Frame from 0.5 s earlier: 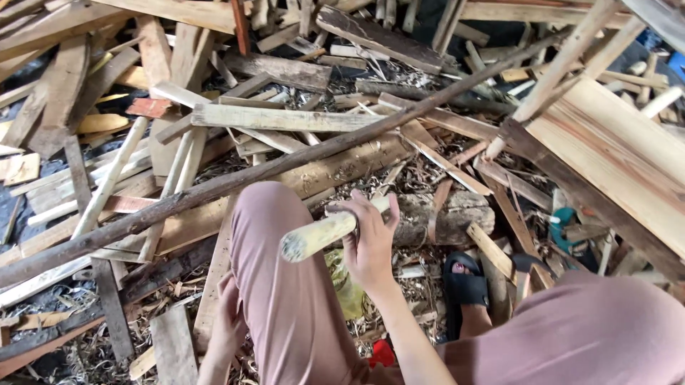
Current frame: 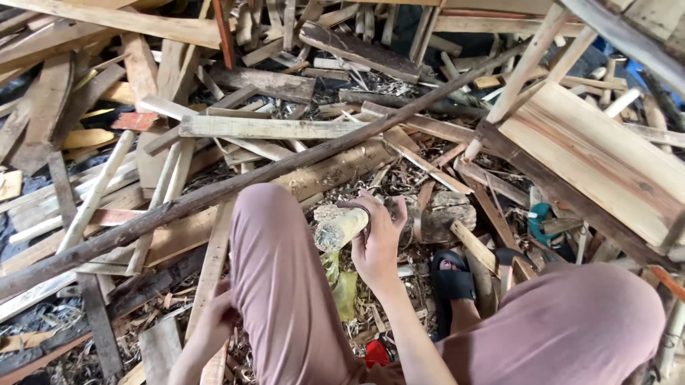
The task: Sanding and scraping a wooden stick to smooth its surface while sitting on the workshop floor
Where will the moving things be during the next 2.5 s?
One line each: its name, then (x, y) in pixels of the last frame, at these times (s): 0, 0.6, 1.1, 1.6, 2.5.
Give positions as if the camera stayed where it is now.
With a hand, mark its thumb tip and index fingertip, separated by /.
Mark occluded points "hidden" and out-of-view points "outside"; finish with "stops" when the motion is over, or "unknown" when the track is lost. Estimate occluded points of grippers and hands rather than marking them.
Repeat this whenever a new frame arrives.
pale round wooden stick: (345, 226) (363, 225) (324, 209) (300, 146) (262, 136)
small dark piece of sandpaper: (353, 207) (364, 206) (353, 191) (345, 180) (346, 192)
left hand: (242, 310)/(253, 297) (201, 287)/(204, 289) (367, 194)/(366, 203) (292, 77)/(305, 95) (211, 57)/(221, 69)
right hand: (355, 225)/(355, 201) (363, 224)/(364, 204) (353, 228)/(355, 197) (349, 193)/(348, 170) (343, 205)/(351, 179)

